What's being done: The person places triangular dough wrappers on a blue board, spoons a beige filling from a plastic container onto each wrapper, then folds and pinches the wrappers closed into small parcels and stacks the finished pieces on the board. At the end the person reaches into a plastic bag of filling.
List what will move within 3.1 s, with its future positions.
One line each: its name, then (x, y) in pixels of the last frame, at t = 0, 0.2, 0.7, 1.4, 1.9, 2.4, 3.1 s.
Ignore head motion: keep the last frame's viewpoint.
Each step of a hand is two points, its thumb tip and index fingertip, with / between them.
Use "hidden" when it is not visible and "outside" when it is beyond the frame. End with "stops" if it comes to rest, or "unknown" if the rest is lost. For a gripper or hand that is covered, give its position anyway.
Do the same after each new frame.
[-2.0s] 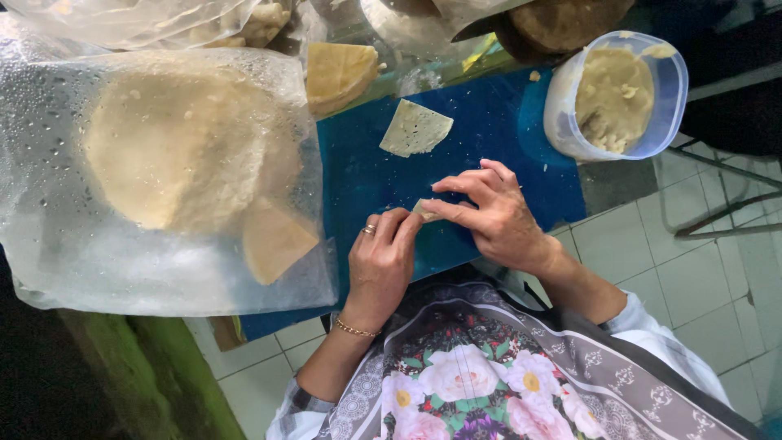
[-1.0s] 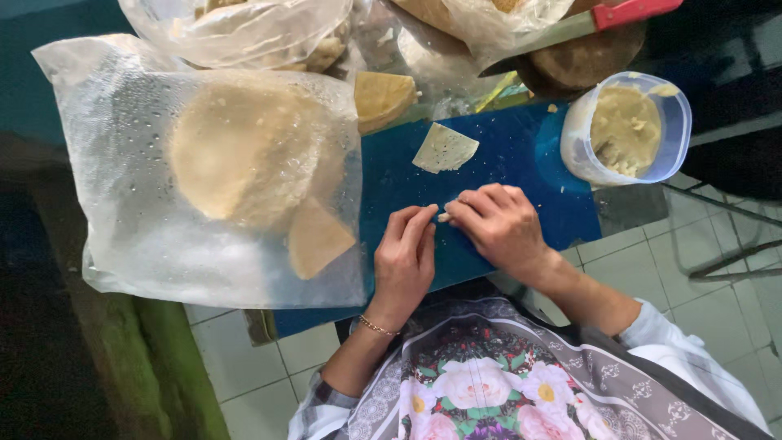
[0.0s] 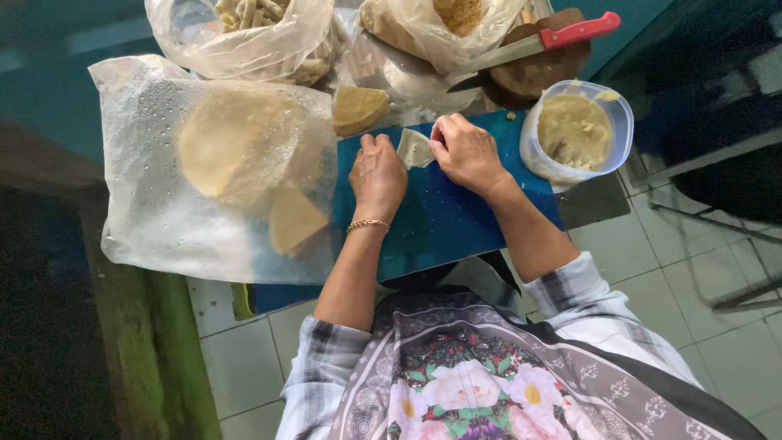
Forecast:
triangular dough wrapper: (415, 149) (416, 155) (431, 214) (436, 219) (437, 225) (443, 223) (433, 226)
left hand: (392, 154)/(387, 149) (394, 154)/(389, 153) (406, 220)/(404, 220) (414, 241)/(417, 229) (419, 249)/(422, 236) (424, 249)/(424, 235) (418, 250)/(417, 238)
right hand: (429, 143)/(437, 139) (430, 151)/(437, 145) (524, 197)/(541, 165) (548, 183)/(575, 173) (452, 241)/(449, 204) (451, 242)/(446, 210) (442, 268)/(444, 224)

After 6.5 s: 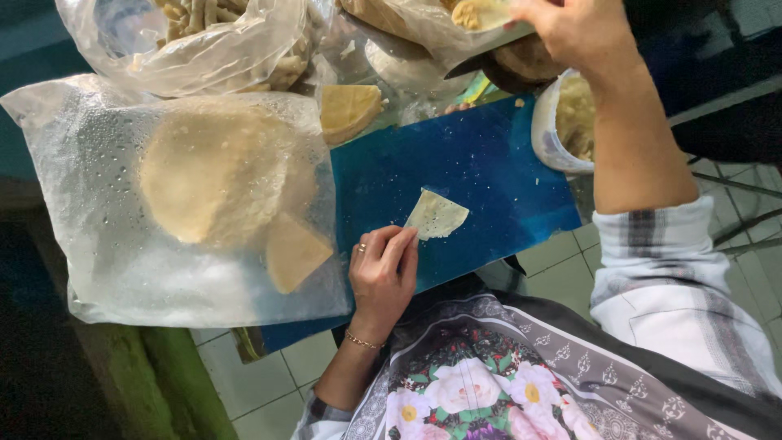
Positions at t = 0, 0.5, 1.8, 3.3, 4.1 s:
left hand: (414, 239)/(413, 231) (418, 239)/(425, 214) (411, 234)/(398, 219) (418, 226)/(415, 222) (423, 222)/(419, 219)

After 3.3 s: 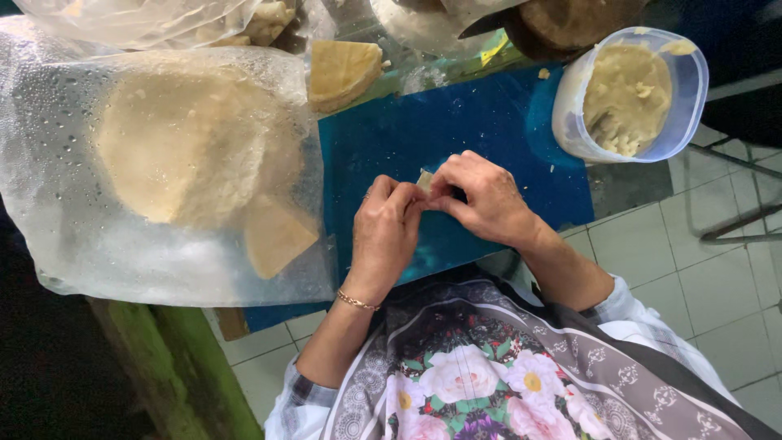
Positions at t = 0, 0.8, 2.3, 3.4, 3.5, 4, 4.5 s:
stack of triangular dough wrappers: (342, 70) (342, 70) (342, 70) (342, 70) (342, 70) (341, 56) (328, 52)
left hand: (420, 202)/(418, 198) (426, 198)/(422, 195) (418, 196)/(426, 180) (411, 210)/(421, 192) (414, 211)/(424, 194) (402, 203)/(415, 184) (371, 121)/(359, 87)
right hand: (433, 204)/(440, 193) (437, 202)/(438, 193) (448, 187)/(436, 171) outside (345, 13)/(352, 12) (368, 59)/(364, 49) (338, 43)/(348, 34)

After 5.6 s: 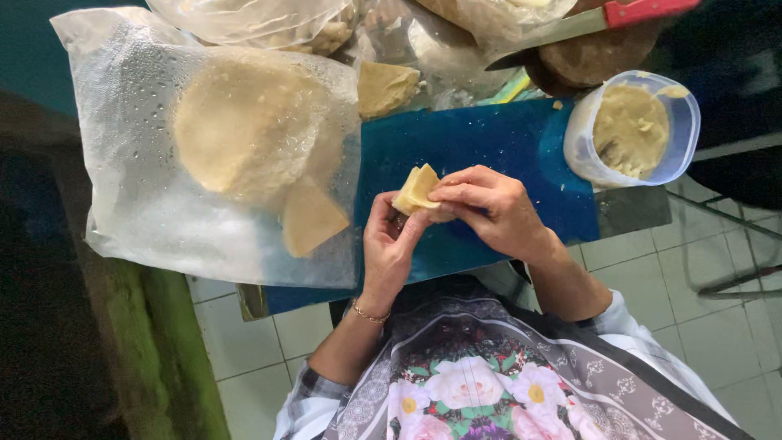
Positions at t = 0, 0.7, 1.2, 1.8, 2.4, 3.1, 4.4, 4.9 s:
stack of triangular dough wrappers: (419, 194) (429, 211) (426, 212) (423, 213) (419, 216) (418, 213) (416, 215) (412, 205)
triangular dough wrapper: hidden hidden hidden (447, 190) (433, 136) (440, 130) stops
triangular dough wrapper: hidden hidden hidden hidden hidden hidden (443, 204) (479, 107)
left hand: (421, 211)/(414, 198) (437, 238)/(430, 215) (444, 237)/(430, 219) (426, 230)/(422, 221) (419, 234)/(413, 225) (412, 231)/(411, 217) (419, 229)/(412, 215) (402, 210)/(398, 196)
right hand: (448, 206)/(434, 191) (458, 222)/(453, 213) (449, 230)/(448, 219) (464, 200)/(461, 192) (441, 172)/(448, 147) (445, 176)/(447, 162) (454, 207)/(452, 204) (481, 122)/(485, 110)

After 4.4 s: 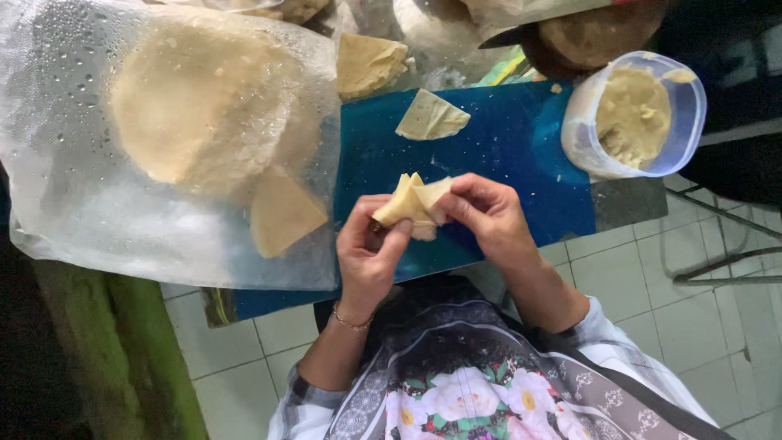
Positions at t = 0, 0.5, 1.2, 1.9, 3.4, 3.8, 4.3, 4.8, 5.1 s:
stack of triangular dough wrappers: (404, 207) (400, 190) (407, 181) (409, 197) (406, 210) (402, 200) (399, 219) (400, 216) (405, 214)
triangular dough wrapper: (433, 194) (473, 91) (433, 134) stops
triangular dough wrapper: hidden hidden hidden hidden hidden hidden (447, 197) (430, 217) (452, 194)
left hand: (406, 222)/(399, 206) (388, 200)/(383, 186) (410, 201)/(406, 183) (417, 218)/(407, 200) (407, 220)/(399, 207) (413, 216)/(402, 202) (398, 233)/(387, 223) (419, 233)/(404, 212) (403, 217)/(394, 204)
right hand: (443, 197)/(440, 194) (474, 105)/(477, 93) (428, 209)/(431, 186) (433, 217)/(429, 202) (445, 172)/(433, 160) (425, 221)/(425, 199) (480, 180)/(462, 183) (440, 221)/(433, 223) (471, 178)/(458, 182)

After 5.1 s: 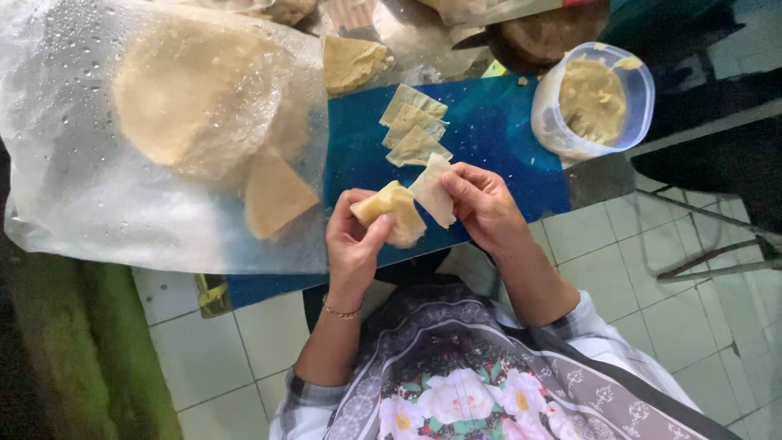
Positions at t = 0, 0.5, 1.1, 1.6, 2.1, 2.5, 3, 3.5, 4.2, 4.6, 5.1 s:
stack of triangular dough wrappers: (391, 213) (383, 210) (397, 203) (404, 213) (388, 224) (398, 229) (405, 212) (405, 216) (385, 247) (387, 249) (388, 225)
triangular dough wrapper: (434, 189) (423, 154) (420, 164) stops
triangular dough wrapper: hidden hidden hidden (434, 191) (422, 178) stops
triangular dough wrapper: hidden hidden hidden hidden hidden hidden hidden (418, 220) (480, 184) (431, 202) (422, 195)
left hand: (389, 215)/(380, 203) (381, 215)/(369, 209) (390, 211)/(390, 198) (387, 221)/(392, 215) (374, 229)/(379, 225) (387, 233)/(392, 228) (409, 230)/(406, 214) (404, 227)/(398, 221) (377, 258)/(369, 250) (379, 259)/(371, 254) (389, 236)/(381, 232)
right hand: (451, 176)/(440, 181) (421, 177)/(423, 163) (425, 203)/(422, 184) (454, 189)/(451, 180) (452, 180)/(462, 175) (420, 209)/(422, 195) (418, 217)/(422, 206) (431, 218)/(423, 210) (485, 184)/(485, 175) (435, 226)/(425, 209) (422, 221)/(425, 207)

